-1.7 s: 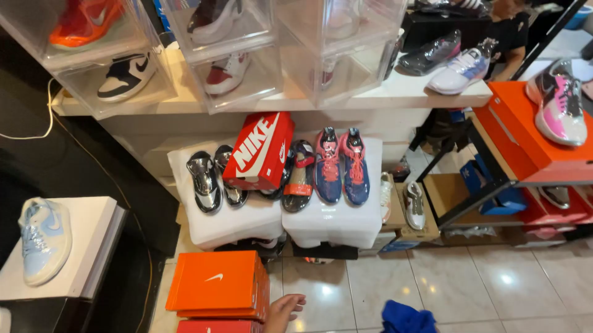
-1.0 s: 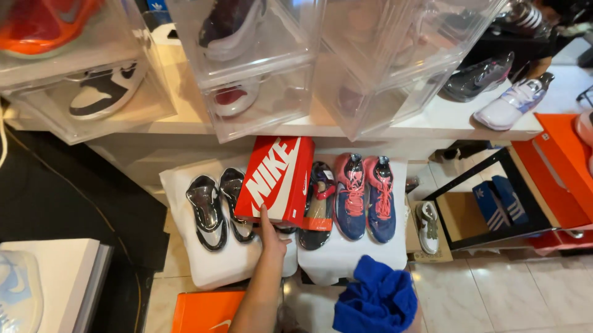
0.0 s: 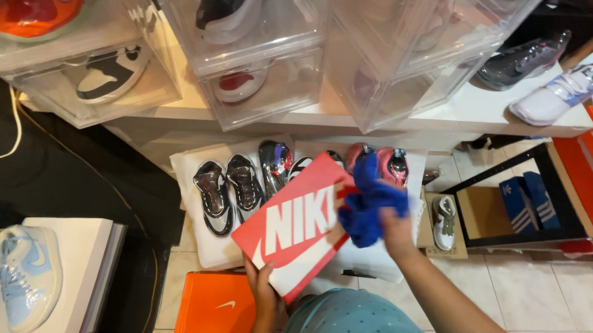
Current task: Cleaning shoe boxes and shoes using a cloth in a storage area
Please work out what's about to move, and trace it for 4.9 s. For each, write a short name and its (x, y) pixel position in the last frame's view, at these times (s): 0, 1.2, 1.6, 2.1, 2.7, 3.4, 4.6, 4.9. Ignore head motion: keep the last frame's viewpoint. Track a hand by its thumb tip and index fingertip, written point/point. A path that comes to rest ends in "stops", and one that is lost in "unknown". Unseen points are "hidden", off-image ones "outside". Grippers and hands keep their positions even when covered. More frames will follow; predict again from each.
red Nike shoe box: (296, 225) (384, 263) (389, 262) (396, 265) (397, 266) (390, 214) (364, 216) (356, 217)
blue cloth: (371, 203) (424, 232) (451, 240) (428, 235) (406, 229) (400, 222) (441, 191) (422, 215)
left hand: (272, 268)/(252, 242) (340, 276)/(327, 225) (339, 272)/(326, 226) (344, 272)/(336, 224) (349, 255)/(336, 211) (337, 218)/(318, 188) (316, 227)/(301, 195) (306, 230)/(297, 203)
right hand: (358, 211)/(365, 185) (384, 217)/(384, 214) (409, 219)/(407, 219) (405, 221)/(399, 221) (368, 209)/(373, 217) (358, 246)/(363, 207) (391, 203)/(409, 168) (368, 241)/(368, 202)

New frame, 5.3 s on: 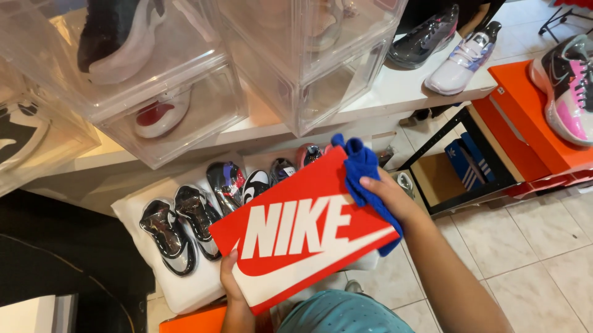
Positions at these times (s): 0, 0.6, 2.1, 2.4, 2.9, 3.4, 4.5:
red Nike shoe box: (301, 229) (304, 199) (315, 193) (326, 195) (370, 195) (395, 200) (278, 227)
blue cloth: (366, 183) (344, 229) (343, 235) (370, 202) (395, 252) (416, 259) (410, 219)
left hand: (234, 256)/(245, 238) (250, 246)/(267, 235) (269, 246)/(296, 233) (274, 239)/(297, 229) (310, 231)/(311, 222) (330, 237)/(315, 216) (235, 266)/(248, 238)
right hand: (365, 186)/(355, 169) (315, 275)/(318, 239) (326, 280)/(317, 251) (345, 248)/(340, 215) (416, 235)/(400, 218) (420, 243)/(420, 220) (388, 261)/(400, 231)

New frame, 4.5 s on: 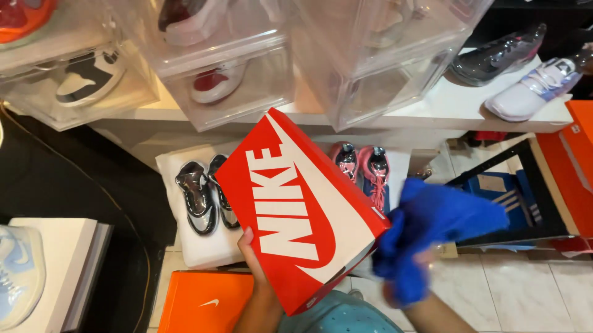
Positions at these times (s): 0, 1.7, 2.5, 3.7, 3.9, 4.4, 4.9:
red Nike shoe box: (296, 208) (271, 194) (331, 213) (316, 194) (311, 200) (289, 218) (261, 198)
blue cloth: (431, 229) (353, 244) (427, 187) (343, 214) (385, 188) (366, 247) (329, 220)
left hand: (249, 232)/(267, 212) (247, 237)/(252, 215) (188, 230)/(211, 198) (253, 229)/(273, 222) (251, 228)/(271, 223) (228, 239)/(234, 228) (213, 207)/(200, 201)
right hand: (398, 265)/(418, 238) (356, 234)/(341, 227) (414, 212)/(400, 197) (317, 270)/(304, 235) (335, 241)/(338, 212) (378, 227)/(371, 221) (324, 192)/(332, 189)

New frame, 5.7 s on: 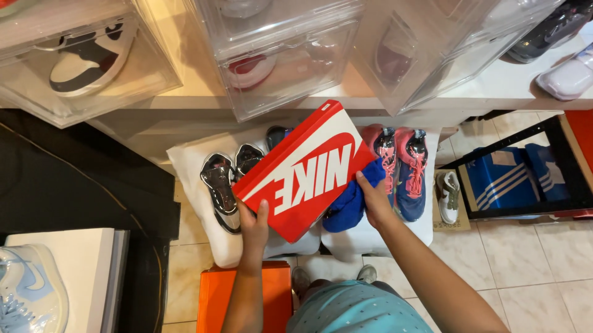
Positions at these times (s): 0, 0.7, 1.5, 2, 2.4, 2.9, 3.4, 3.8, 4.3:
red Nike shoe box: (304, 173) (338, 209) (340, 202) (337, 202) (335, 203) (332, 203) (329, 199) (330, 203) (327, 203)
blue cloth: (352, 201) (428, 218) (425, 227) (484, 207) (356, 191) (361, 167) (366, 169) stops
left hand: (269, 203)/(242, 186) (331, 284)/(335, 283) (297, 253)/(289, 236) (326, 256)/(327, 246) (327, 252)/(324, 239) (325, 260)/(327, 245) (323, 258)/(326, 244) stops
right hand: (357, 170)/(366, 166) (460, 187)/(429, 175) (428, 202)/(428, 192) (482, 196)/(498, 170) (366, 221)/(366, 174) (360, 206)/(354, 172) (371, 203)/(361, 175) (373, 197)/(362, 173) (377, 194)/(366, 174)

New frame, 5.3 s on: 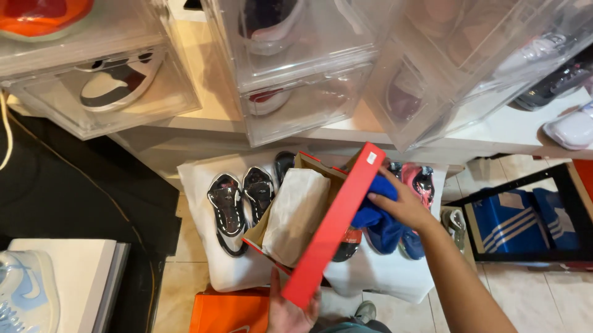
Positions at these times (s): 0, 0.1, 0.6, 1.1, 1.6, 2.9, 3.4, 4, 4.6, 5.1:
red Nike shoe box: (315, 220) (304, 213) (297, 219) (299, 222) (322, 291) (241, 321) (240, 321) (228, 320) (237, 323) (238, 319)
blue cloth: (375, 205) (361, 200) (343, 204) (377, 208) (408, 287) outside outside outside outside outside
left hand: (278, 269)/(308, 266) (275, 271)/(316, 270) (271, 256)/(268, 252) (269, 272)/(264, 261) outside/(259, 324) outside outside outside outside outside
right hand: (373, 201)/(373, 166) (361, 202)/(360, 164) (345, 204)/(338, 182) (378, 184)/(370, 187) (387, 274)/(379, 267) outside/(289, 331) outside outside/(310, 322) (282, 329)/(288, 332) (281, 321)/(287, 327)

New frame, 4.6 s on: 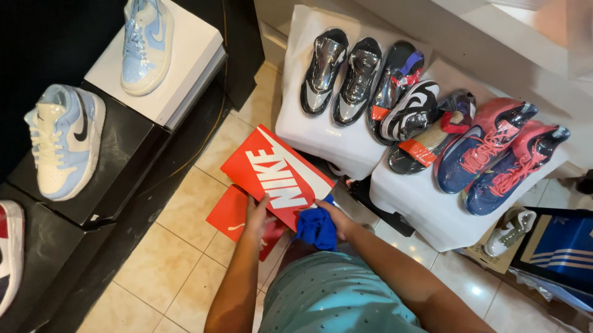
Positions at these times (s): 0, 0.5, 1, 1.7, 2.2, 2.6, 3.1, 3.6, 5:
blue cloth: (318, 227) (320, 223) (360, 221) (472, 167) (449, 139) (453, 136) (451, 142) (449, 84) (412, 125)
black and white Nike sneaker in plastic wrap: (410, 112) (410, 112) (410, 112) (420, 114) (413, 135) (402, 141) (399, 144) (390, 146) (404, 190)
left hand: (267, 190)/(252, 189) (267, 189)/(266, 195) (297, 193)/(272, 179) (415, 141)/(414, 112) (422, 175)/(405, 146) (417, 183)/(411, 144) (396, 165)/(377, 122) (394, 162)/(359, 120) (395, 185)/(380, 142)
right hand: (316, 198)/(315, 207) (318, 192)/(316, 204) (378, 193)/(365, 197) (510, 156)/(486, 148) (460, 137)/(451, 128) (458, 133)/(433, 122) (449, 155)/(436, 124) (432, 130)/(422, 76) (418, 166)/(416, 101)

